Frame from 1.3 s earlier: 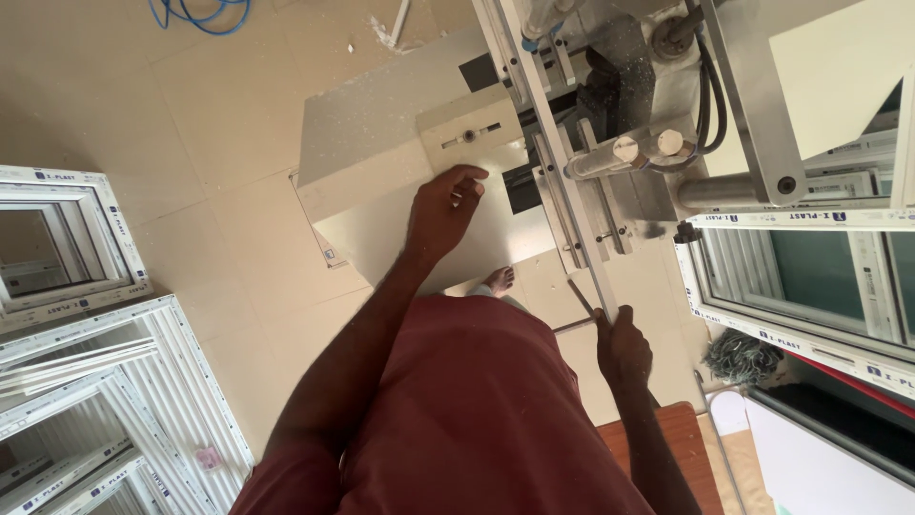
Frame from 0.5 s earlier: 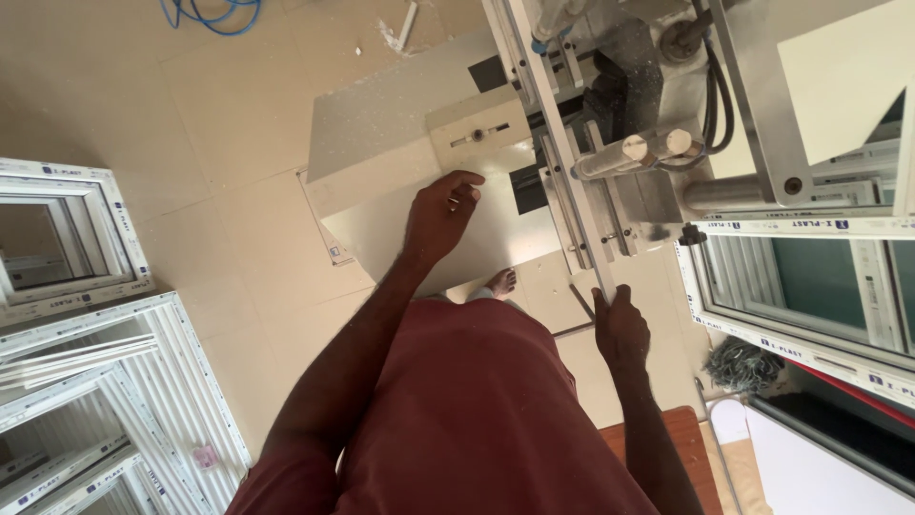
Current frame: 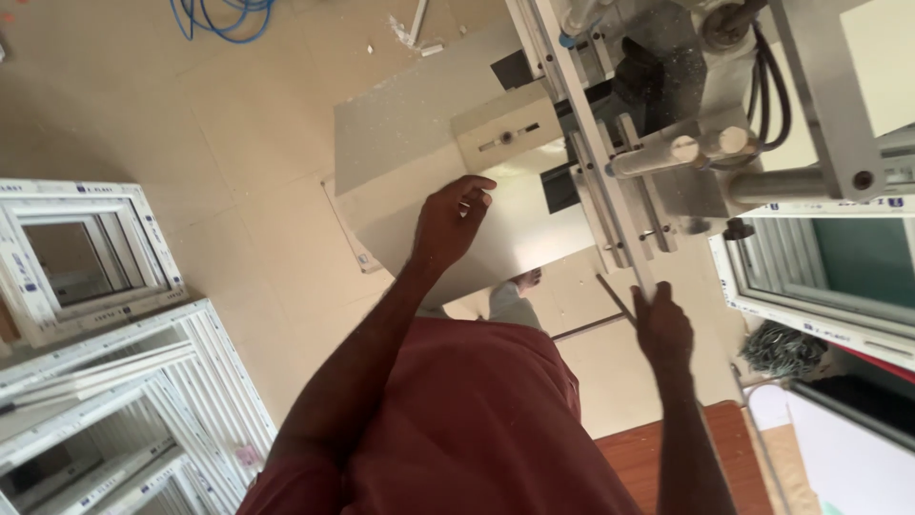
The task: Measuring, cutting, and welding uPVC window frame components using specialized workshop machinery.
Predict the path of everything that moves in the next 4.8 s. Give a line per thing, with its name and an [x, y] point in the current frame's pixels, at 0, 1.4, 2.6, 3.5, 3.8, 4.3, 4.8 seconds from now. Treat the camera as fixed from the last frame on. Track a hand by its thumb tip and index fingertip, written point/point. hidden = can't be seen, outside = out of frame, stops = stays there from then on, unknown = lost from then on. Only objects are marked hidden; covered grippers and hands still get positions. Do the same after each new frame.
white uPVC glazing bead strip: [592, 140] [587, 100] outside outside outside outside outside
left hand: [485, 201]/[490, 188] outside outside outside outside outside outside
right hand: [634, 291]/[657, 297] [650, 319]/[675, 330] [529, 3]/outside outside outside/[526, 0] outside outside

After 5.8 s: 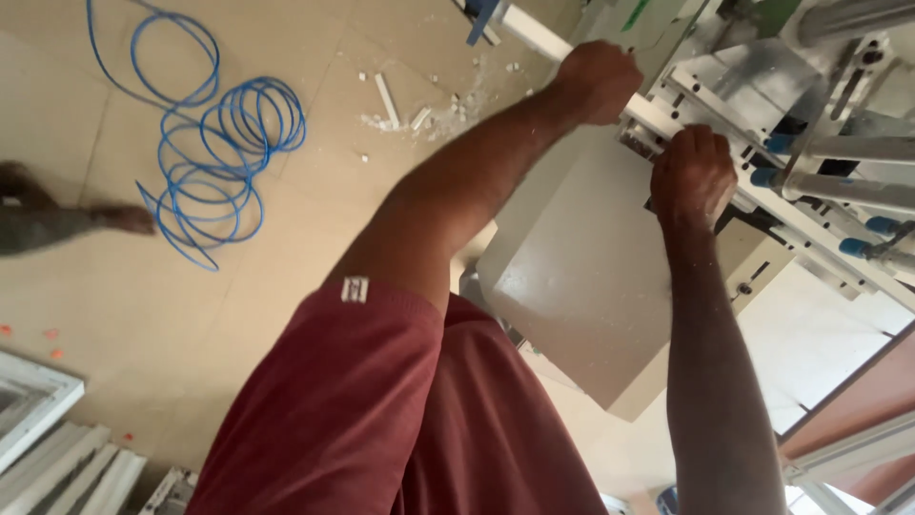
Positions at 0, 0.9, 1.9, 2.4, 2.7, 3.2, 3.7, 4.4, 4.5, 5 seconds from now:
white uPVC glazing bead strip: [650, 117] [664, 127] hidden hidden hidden hidden hidden [621, 90] [623, 93] [639, 109]
left hand: [600, 107]/[598, 94] [606, 80]/[604, 79] unknown
right hand: [684, 149]/[677, 150] [525, 402]/[526, 391] [586, 371]/[583, 373] [572, 374]/[576, 380] [529, 371]/[567, 363] [518, 383]/[547, 354] [517, 377]/[549, 352] [532, 386]/[571, 367] [534, 387]/[571, 366] [538, 390]/[565, 364]

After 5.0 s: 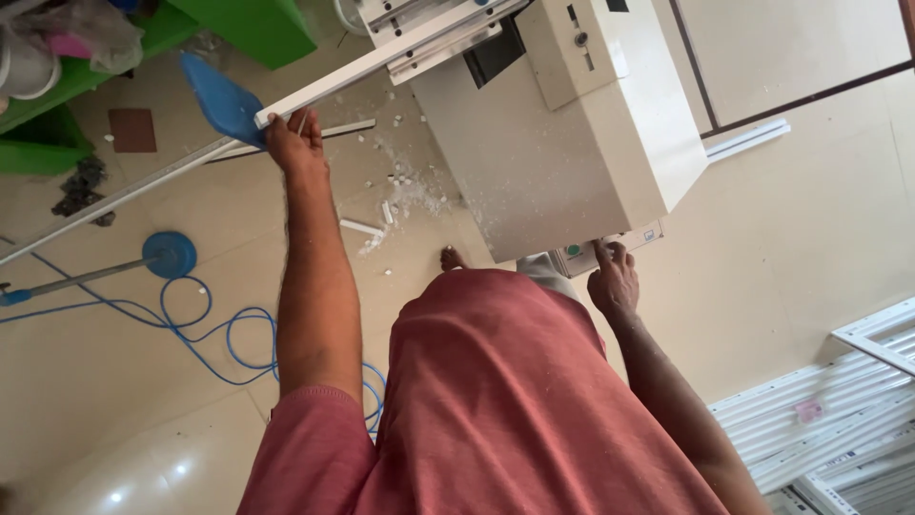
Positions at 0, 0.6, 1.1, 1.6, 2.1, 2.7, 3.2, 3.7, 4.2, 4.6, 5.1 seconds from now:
left hand: [268, 114]/[280, 107] [409, 295]/[405, 296] [442, 285]/[440, 276] [464, 326]/[458, 320] [468, 332]/[464, 326] [466, 332]/[463, 324] [464, 326]/[461, 316] [462, 324]/[459, 314] [462, 324]/[459, 315] [501, 309]/[499, 296] [615, 328]/[614, 310]
right hand: [601, 275]/[595, 235] [602, 277]/[595, 238] [601, 272]/[596, 237] [602, 269]/[599, 234] [601, 267]/[598, 233] [602, 267]/[597, 235] [604, 267]/[599, 237] [604, 267]/[599, 236] [604, 266]/[599, 236] [613, 257]/[620, 234] [621, 228]/[631, 231]

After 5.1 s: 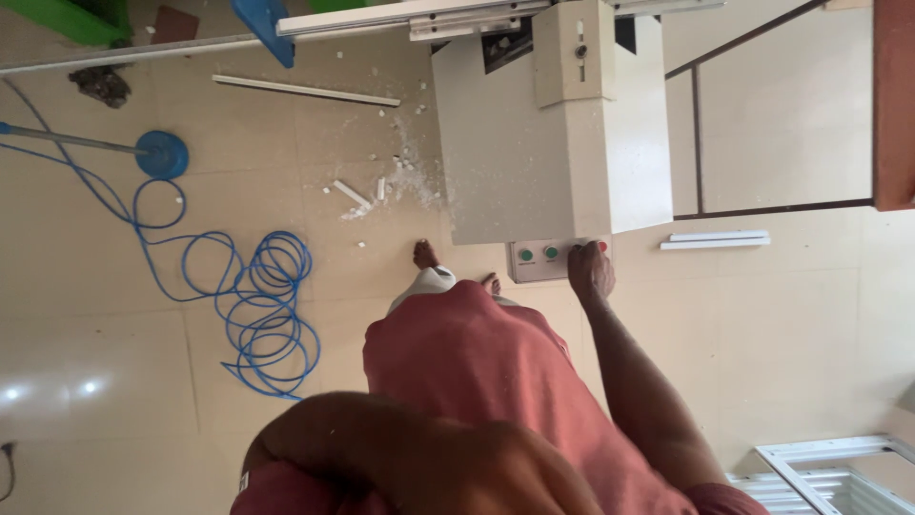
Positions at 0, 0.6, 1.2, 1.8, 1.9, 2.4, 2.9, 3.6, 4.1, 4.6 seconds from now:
left hand: [509, 270]/[515, 259] [385, 218]/[394, 217] [474, 250]/[481, 256] [373, 242]/[370, 245] [366, 246]/[364, 253] [377, 220]/[366, 227] [359, 189]/[359, 191] [353, 35]/outside [371, 30]/[348, 19] [359, 10]/outside
right hand: [576, 247]/[585, 254] [576, 245]/[583, 251] [578, 250]/[584, 254] [578, 250]/[587, 254] [576, 251]/[588, 251] [575, 260]/[582, 246] [565, 249]/[582, 236] [569, 229]/[584, 227] [554, 299]/[554, 300] [527, 295]/[529, 292]

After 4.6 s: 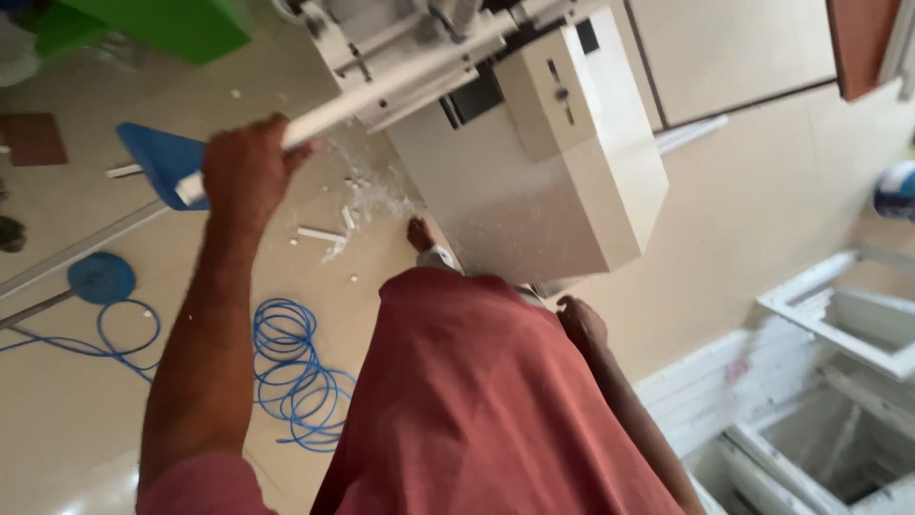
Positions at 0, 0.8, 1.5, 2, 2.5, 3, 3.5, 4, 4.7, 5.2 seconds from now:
white uPVC glazing bead strip: [352, 102] [564, 316] [713, 352] [903, 318] outside outside outside outside outside outside
left hand: [320, 150]/[277, 149] [495, 316]/[485, 311] [709, 356]/[704, 345] [900, 299]/[910, 287] outside outside outside outside outside outside
right hand: [563, 313]/[562, 307] [780, 330]/[758, 309] outside outside outside outside outside outside outside outside

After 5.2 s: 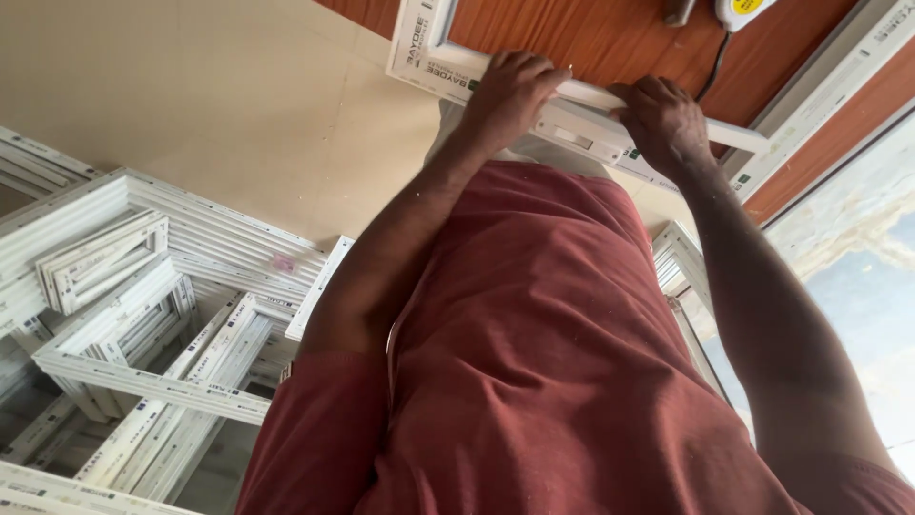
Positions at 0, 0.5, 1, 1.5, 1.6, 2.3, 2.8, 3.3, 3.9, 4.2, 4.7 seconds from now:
white uPVC glazing bead strip: [598, 97] [594, 102] [599, 105] [602, 106] [603, 110] [616, 119] [623, 125] [647, 71] [555, 48] [474, 88] [279, 111]
left hand: [553, 96]/[565, 72] [552, 96]/[566, 78] [554, 99]/[572, 81] [558, 153]/[605, 90] [562, 151]/[607, 94] [582, 120]/[594, 86] [586, 114]/[592, 97] [613, 72]/[628, 42] [551, 71]/[549, 13] [259, 79]/[270, 43] [103, 119]/[116, 108]
right hand: [610, 117]/[614, 91] [607, 120]/[610, 94] [605, 117]/[611, 95] [664, 194]/[735, 136] [684, 196]/[737, 147] [723, 203]/[807, 194] [723, 200]/[768, 182] [720, 203]/[779, 180] [654, 132]/[667, 111] [605, 135]/[616, 116] [432, 121]/[431, 107]

